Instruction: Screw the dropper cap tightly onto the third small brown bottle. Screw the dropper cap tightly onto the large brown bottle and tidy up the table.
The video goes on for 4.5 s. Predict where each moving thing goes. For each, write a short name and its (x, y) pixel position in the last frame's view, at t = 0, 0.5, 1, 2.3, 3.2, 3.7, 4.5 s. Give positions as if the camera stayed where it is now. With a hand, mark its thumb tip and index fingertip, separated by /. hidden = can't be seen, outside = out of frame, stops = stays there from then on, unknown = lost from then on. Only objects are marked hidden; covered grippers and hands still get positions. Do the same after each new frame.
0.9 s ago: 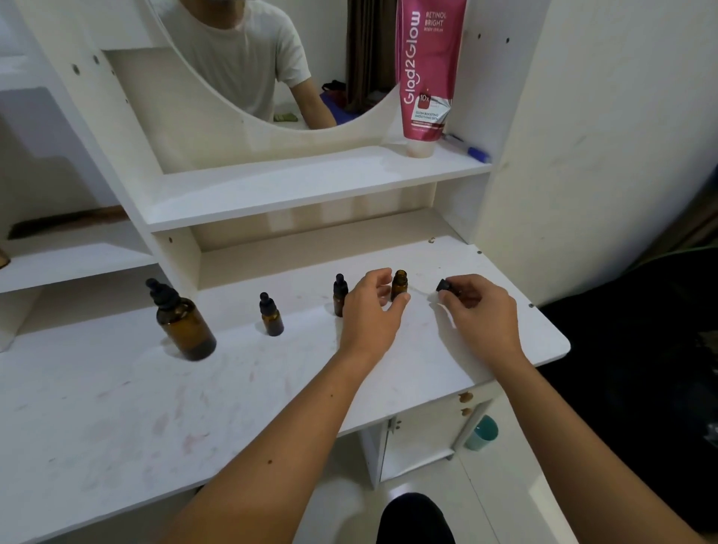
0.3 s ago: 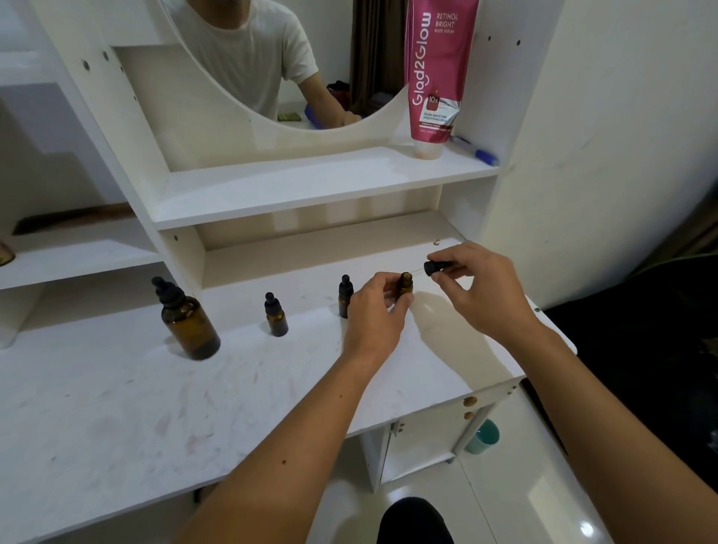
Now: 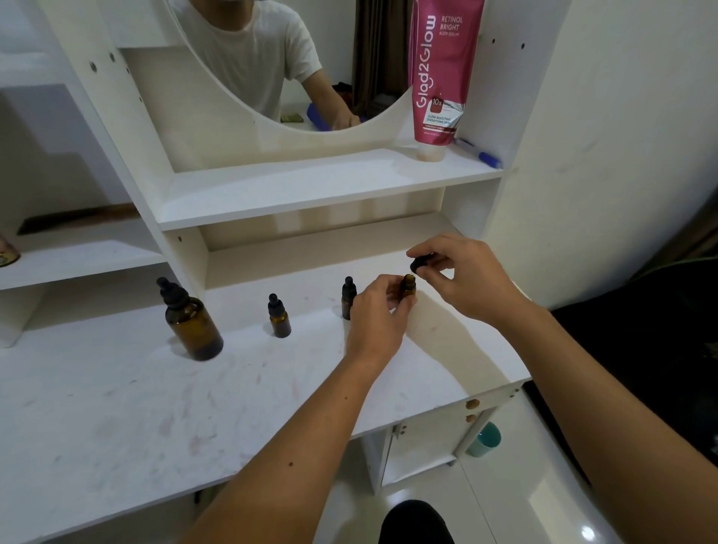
small black dropper cap: (422, 262) (412, 273) (412, 274) (411, 275) (410, 274) stops
left hand: (411, 294)/(405, 280) (408, 297)/(406, 285) (407, 296)/(405, 282) (406, 296)/(405, 281) (412, 298)/(396, 276) (366, 355)/(352, 323) (213, 353)/(177, 319)
right hand: (423, 268)/(412, 254) (406, 279)/(411, 264) (411, 279)/(414, 270) (413, 277)/(408, 258) (410, 282)/(415, 261) (381, 288)/(394, 260) (189, 308)/(177, 276)

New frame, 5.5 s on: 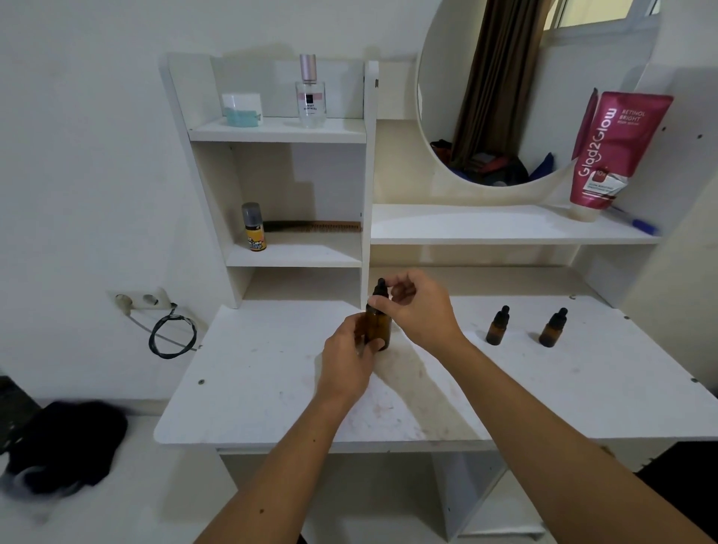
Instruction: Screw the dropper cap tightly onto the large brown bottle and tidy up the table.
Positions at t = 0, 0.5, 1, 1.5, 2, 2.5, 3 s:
left hand: (378, 338)/(368, 315) (379, 339)/(367, 315) (380, 337)/(367, 315) (377, 339)/(366, 315) (378, 338)/(367, 315) (378, 342)/(365, 317) (366, 372)/(352, 340)
right hand: (374, 296)/(385, 282) (381, 292)/(383, 283) (382, 292)/(379, 279) (384, 295)/(378, 284) (376, 297)/(382, 288) (379, 304)/(386, 284) (385, 371)/(394, 337)

